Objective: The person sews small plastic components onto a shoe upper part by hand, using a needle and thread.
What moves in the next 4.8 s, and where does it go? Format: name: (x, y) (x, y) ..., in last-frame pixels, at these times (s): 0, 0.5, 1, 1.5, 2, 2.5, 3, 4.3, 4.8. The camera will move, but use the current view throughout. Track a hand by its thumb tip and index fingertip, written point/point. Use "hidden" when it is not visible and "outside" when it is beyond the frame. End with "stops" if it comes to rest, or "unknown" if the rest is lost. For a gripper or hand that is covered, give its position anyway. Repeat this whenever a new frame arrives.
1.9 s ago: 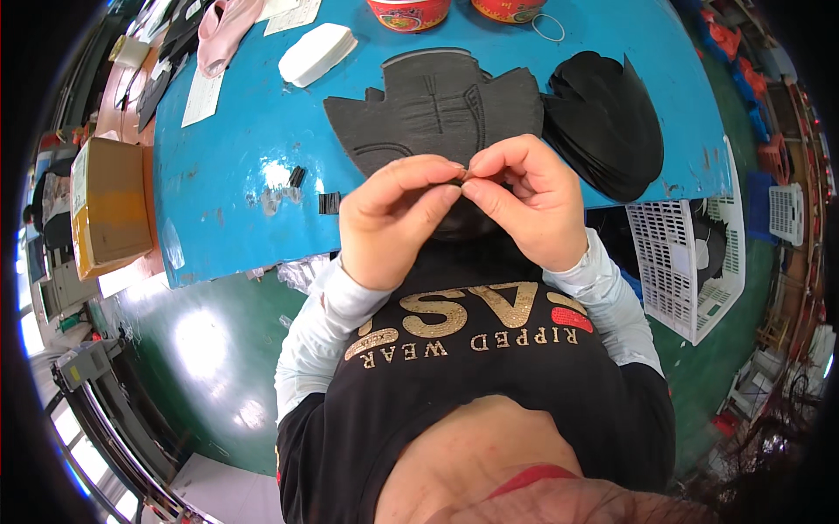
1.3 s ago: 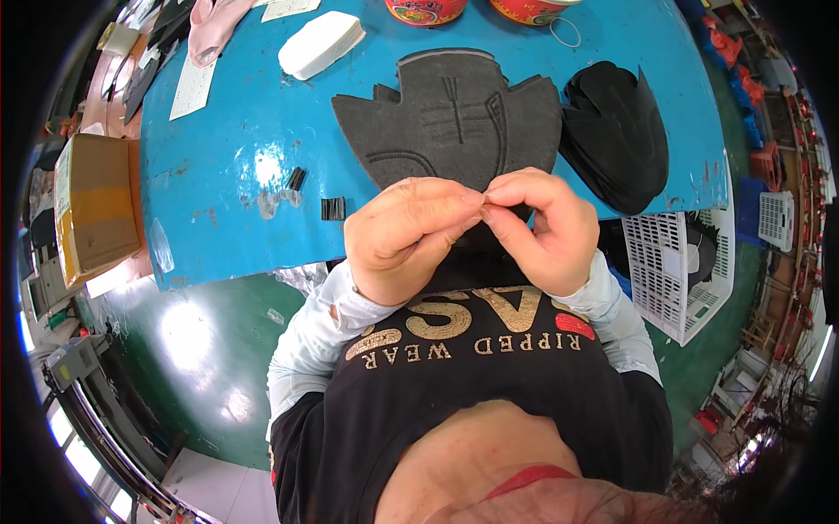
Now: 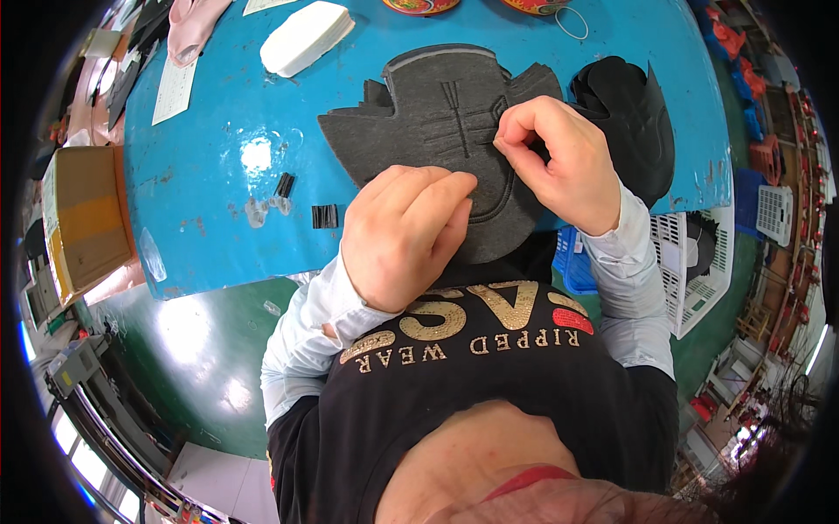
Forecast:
small bunch of thin black strips: hidden hidden (462, 199) (450, 217) (437, 235) hidden hidden hidden hidden
bundle of black plastic strips: (285, 185) (285, 185) (285, 185) (285, 185) (285, 185) (285, 185) (285, 185) (285, 185) (292, 143)
left hand: (454, 202)/(471, 181) (455, 186)/(478, 145) (467, 208)/(471, 185) (470, 252)/(478, 240) (444, 234)/(442, 194) (410, 204)/(438, 176) (422, 196)/(444, 159) (393, 183)/(403, 171) (289, 147)/(290, 123)
right hand: (504, 143)/(515, 132) (510, 143)/(506, 132) (511, 187)/(508, 168) (494, 238)/(509, 216) (475, 217)/(506, 198) (476, 151)/(481, 141) (495, 150)/(479, 140) (521, 144)/(492, 129) (544, 131)/(514, 103)

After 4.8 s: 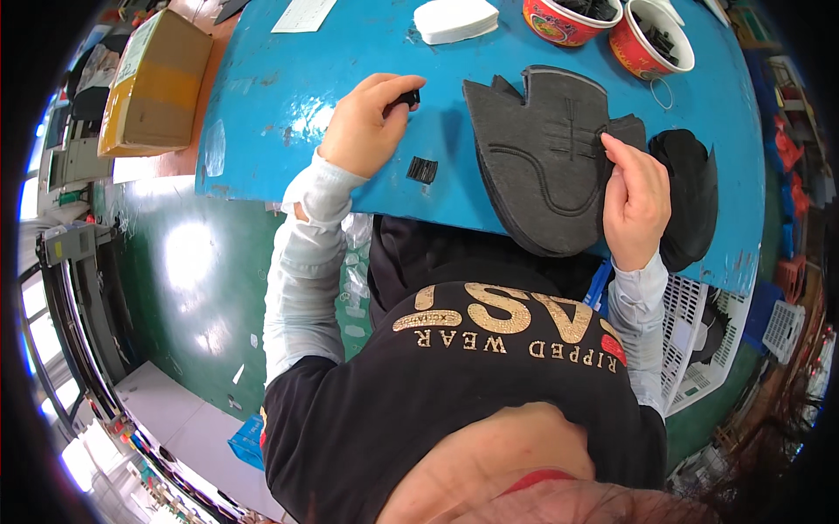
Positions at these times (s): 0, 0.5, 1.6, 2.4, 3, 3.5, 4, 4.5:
bundle of black plastic strips: (408, 100) hidden (557, 186) hidden hidden (559, 203) hidden hidden
left hand: (406, 102)/(414, 82) (418, 98)/(418, 87) (541, 187)/(554, 161) (535, 204)/(558, 179) (544, 176)/(572, 146) (559, 213)/(573, 189) (562, 224)/(586, 198) (560, 226)/(585, 203)

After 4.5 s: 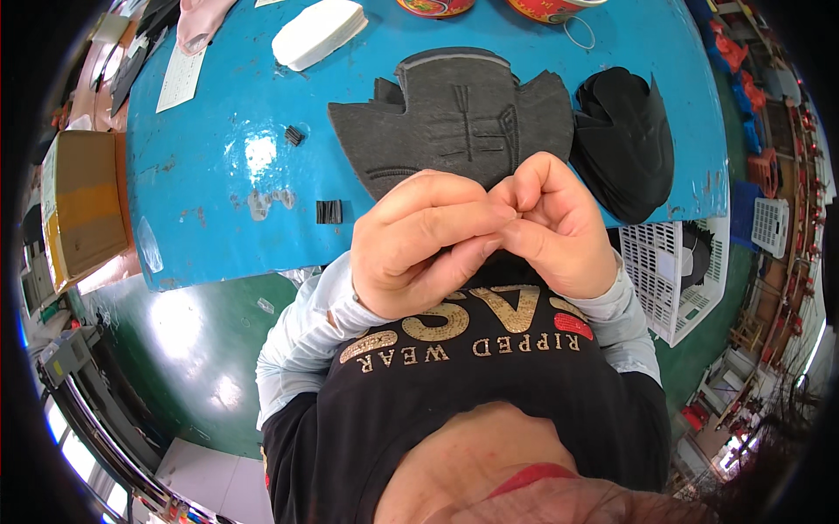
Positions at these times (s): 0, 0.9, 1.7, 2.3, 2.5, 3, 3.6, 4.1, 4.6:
left hand: (483, 237)/(500, 211) (438, 192)/(450, 177) (448, 157)/(474, 123) (461, 212)/(472, 190) (462, 227)/(466, 219) (414, 198)/(422, 180) (402, 182)/(421, 161) (430, 162)/(438, 131) (429, 164)/(441, 128)
right hand: (504, 227)/(526, 199) (511, 124)/(524, 117) (513, 128)/(509, 115) (503, 201)/(514, 174) (478, 226)/(490, 193) (500, 176)/(516, 154) (487, 129)/(473, 115) (511, 112)/(497, 98) (495, 136)/(478, 123)

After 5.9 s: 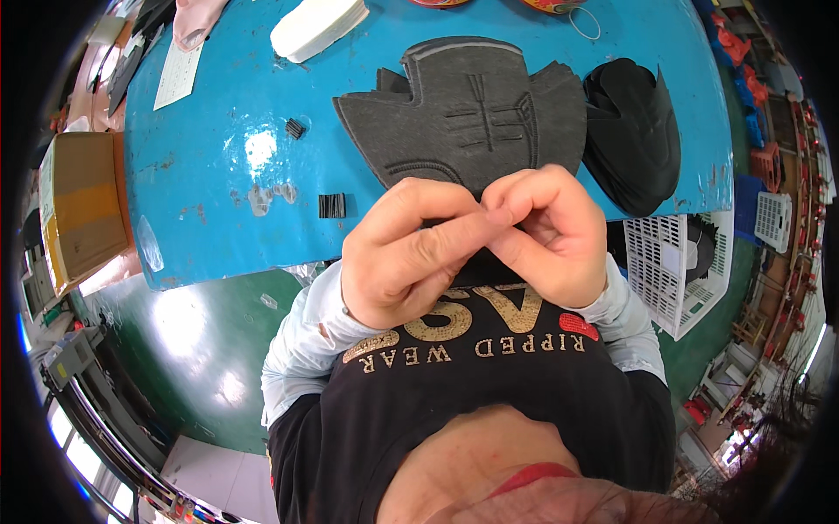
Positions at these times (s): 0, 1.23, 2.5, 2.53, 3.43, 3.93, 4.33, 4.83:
black shoe upper piece: (467, 131) (467, 131) (467, 131) (467, 131) (465, 132) (722, 122) (636, 128) (636, 128)
bundle of black plastic strips: hidden hidden hidden hidden hidden (446, 220) (485, 205) (484, 214)
left hand: (467, 238)/(498, 212) (411, 186)/(435, 148) (411, 174)/(453, 130) (411, 174)/(453, 130) (412, 198)/(423, 178) (437, 231)/(454, 199) (473, 213)/(483, 180) (470, 225)/(479, 202)
right hand: (491, 232)/(504, 214) (506, 134)/(516, 125) (523, 148)/(502, 131) (519, 148)/(497, 133) (546, 132)/(576, 112) (735, 162)/(742, 163) (567, 176)/(582, 149) (492, 217)/(501, 192)

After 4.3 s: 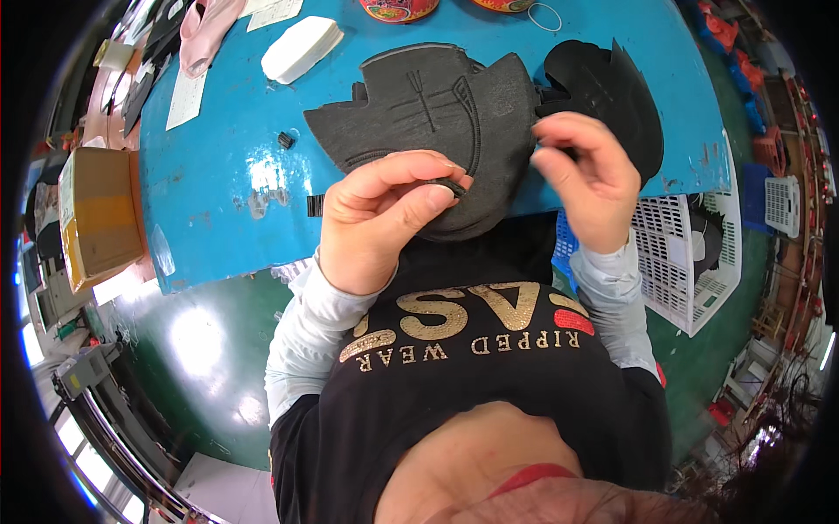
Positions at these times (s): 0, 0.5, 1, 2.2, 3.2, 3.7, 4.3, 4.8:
left hand: (437, 195)/(442, 164) (440, 210)/(440, 184) (413, 181)/(431, 157) (447, 189)/(446, 161) (441, 204)/(445, 184) (439, 196)/(441, 174) (440, 200)/(437, 177) (439, 208)/(444, 191)
right hand: (534, 159)/(543, 129) (458, 201)/(463, 176) (487, 122)/(499, 104) (476, 178)/(489, 156) (470, 195)/(484, 169) (462, 186)/(476, 155) (461, 193)/(481, 156) (465, 203)/(493, 173)

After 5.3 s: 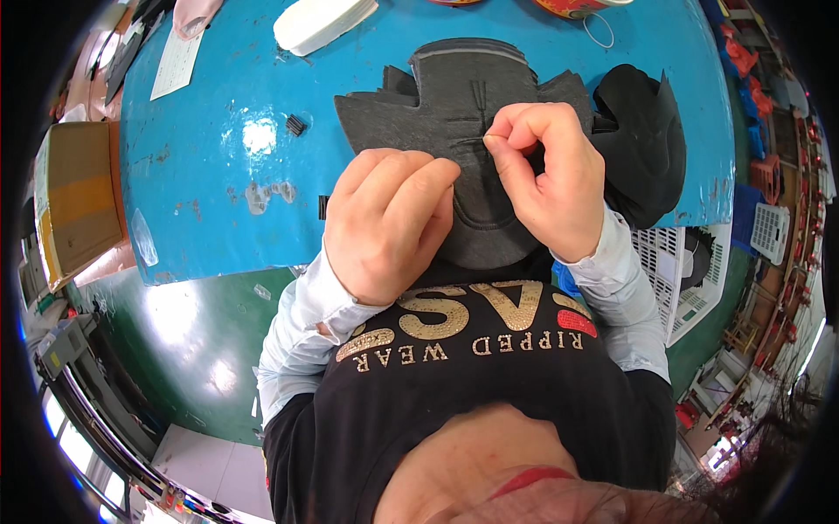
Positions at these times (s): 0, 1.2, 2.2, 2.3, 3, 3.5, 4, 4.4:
bundle of black plastic strips: hidden hidden hidden hidden hidden (491, 206) (489, 233) hidden
left hand: (431, 184)/(454, 168) (419, 175)/(445, 138) (439, 184)/(466, 157) (438, 184)/(466, 157) (461, 163)/(493, 125) (475, 210)/(493, 184) (477, 249)/(482, 229) (423, 190)/(437, 170)
right hand: (495, 144)/(512, 137) (510, 161)/(497, 139) (524, 126)/(530, 117) (523, 129)/(528, 120) (536, 140)/(523, 124) (524, 205)/(531, 184) (493, 240)/(508, 218) (522, 186)/(547, 169)

